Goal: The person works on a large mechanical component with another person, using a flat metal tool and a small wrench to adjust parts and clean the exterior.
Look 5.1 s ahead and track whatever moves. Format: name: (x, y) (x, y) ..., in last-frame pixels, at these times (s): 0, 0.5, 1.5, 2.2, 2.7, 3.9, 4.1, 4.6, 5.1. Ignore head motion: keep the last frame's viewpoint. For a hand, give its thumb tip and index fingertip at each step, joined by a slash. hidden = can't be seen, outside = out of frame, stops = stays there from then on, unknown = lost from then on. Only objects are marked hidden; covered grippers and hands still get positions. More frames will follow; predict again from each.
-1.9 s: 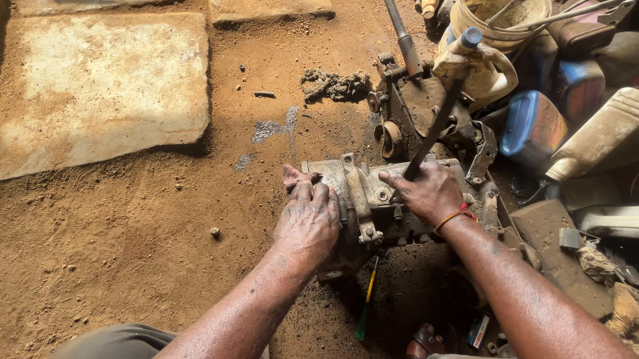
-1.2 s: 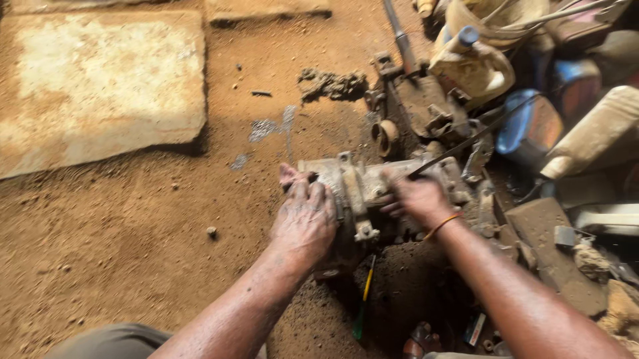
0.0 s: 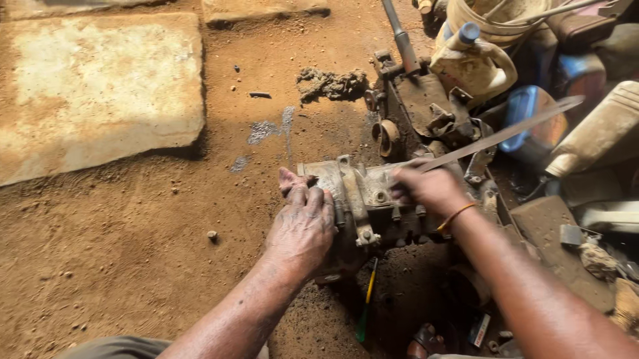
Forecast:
long flat metal blade: (494, 139) (423, 172) (506, 147) (517, 175) (528, 164) (500, 163) (501, 163) (462, 151) (497, 175)
left hand: (328, 223)/(324, 190) (320, 222)/(324, 189) (321, 221)/(319, 189) (318, 224)/(317, 188) (321, 222)/(319, 185) (318, 222)/(319, 188) (310, 223)/(323, 185) (322, 224)/(326, 187) (319, 222)/(324, 185)
right hand: (392, 168)/(390, 177) (380, 177)/(380, 174) (421, 171)/(421, 168) (431, 186)/(427, 182) (427, 181)/(423, 176) (416, 186)/(415, 181) (413, 179)/(412, 175) (409, 180)/(407, 178) (411, 175)/(408, 174)

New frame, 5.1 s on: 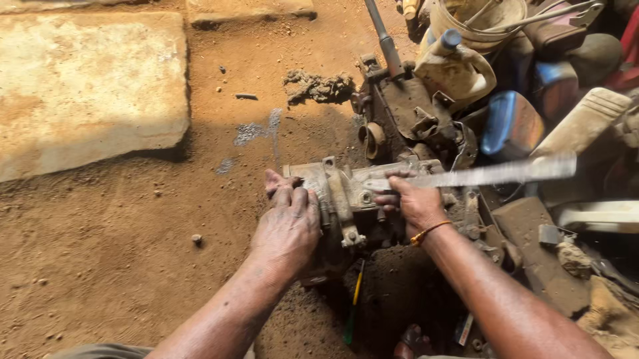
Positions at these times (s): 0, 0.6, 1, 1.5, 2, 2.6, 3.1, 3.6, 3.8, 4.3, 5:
long flat metal blade: (474, 177) (416, 201) (452, 168) (428, 227) (436, 222) (441, 205) (445, 159) (457, 147) (437, 177) (447, 181) (448, 162)
right hand: (394, 178)/(391, 176) (395, 183)/(393, 180) (391, 169)/(388, 163) (386, 185)/(378, 175) (388, 192)/(382, 181) (387, 187)/(380, 180) (389, 176)/(383, 173) (388, 177)/(385, 178) (380, 176)/(377, 170) (380, 181)/(376, 176) (389, 171)/(387, 167)

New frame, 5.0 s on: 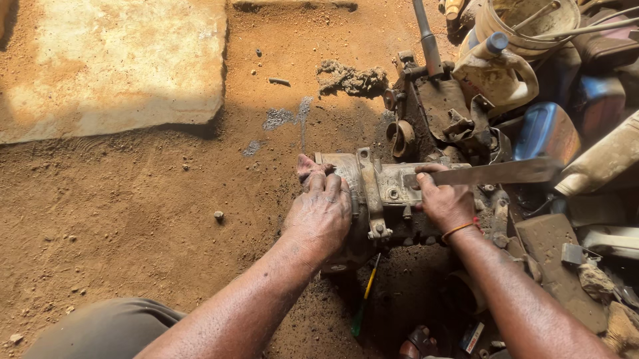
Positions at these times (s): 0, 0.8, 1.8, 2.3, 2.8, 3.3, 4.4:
long flat metal blade: (487, 174) (439, 198) (481, 157) (433, 168) (452, 152) (454, 145) (479, 171)
right hand: (422, 175)/(420, 172) (402, 190)/(397, 180) (408, 171)/(404, 165) (389, 180)/(386, 178) (387, 177)/(386, 174) (391, 189)/(408, 207) (402, 188)/(397, 185)

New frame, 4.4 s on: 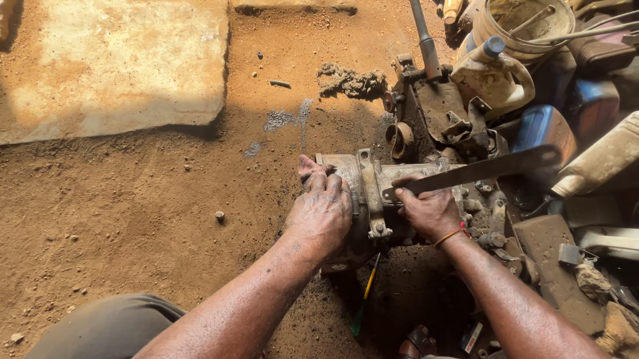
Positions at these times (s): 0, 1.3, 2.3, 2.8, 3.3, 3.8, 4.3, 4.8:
long flat metal blade: (474, 174) (506, 196) (497, 187) (485, 194) (504, 177) (540, 175) stops
left hand: (336, 216)/(336, 187) (332, 212)/(332, 182) (329, 211)/(330, 181) (331, 210)/(332, 179) (330, 208)/(329, 178) (330, 207)/(327, 184) (329, 208)/(329, 179) (323, 211)/(325, 187)
right hand: (400, 190)/(395, 187) (413, 193)/(411, 185) (417, 190)/(414, 185) (407, 187)/(405, 181) (416, 185)/(412, 185) (436, 176)/(434, 171) (421, 183)/(417, 179) (419, 181)/(413, 181)

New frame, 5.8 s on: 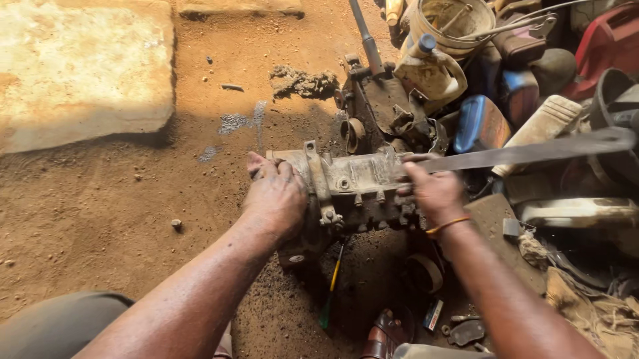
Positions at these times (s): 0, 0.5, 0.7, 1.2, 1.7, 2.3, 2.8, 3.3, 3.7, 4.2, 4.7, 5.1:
long flat metal blade: (519, 155) (605, 113) (603, 110) (617, 169) (560, 173) (476, 209) (469, 176) (449, 181) (411, 208) (404, 206) stops
small pinkish rag: (257, 163) (249, 164) (250, 164) (278, 153) (307, 142) (291, 132) (276, 175) stops
left hand: (289, 208)/(283, 183) (292, 209)/(278, 189) (287, 206)/(278, 187) (288, 150)/(289, 139) (318, 189)/(323, 151) (330, 175)/(335, 155) (335, 173)/(336, 169) (338, 180)/(336, 173) stops
right hand: (407, 163)/(404, 163) (500, 172)/(503, 167) (494, 161)/(497, 162) (503, 176)/(490, 174) (488, 194)/(480, 191) (437, 219)/(435, 213) (460, 196)/(463, 185) (443, 196)/(453, 157) (427, 233)/(422, 213) (416, 224)/(413, 211) stops

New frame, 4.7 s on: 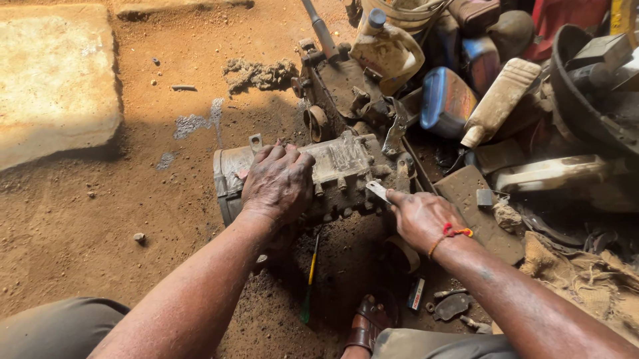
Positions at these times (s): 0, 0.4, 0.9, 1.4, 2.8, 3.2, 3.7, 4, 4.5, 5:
long flat metal blade: (380, 191) (377, 189) (377, 191) (377, 188) (376, 192) (370, 182) (370, 184) (386, 166) (374, 176) (372, 165)
right hand: (397, 207)/(388, 195) (393, 207)/(385, 197) (393, 207)/(387, 195) (392, 205)/(386, 193) (389, 208)/(384, 195) (385, 200)/(379, 190) (377, 203)/(379, 187) (397, 187)/(395, 168) (387, 187)/(380, 174) (388, 178)/(381, 167)

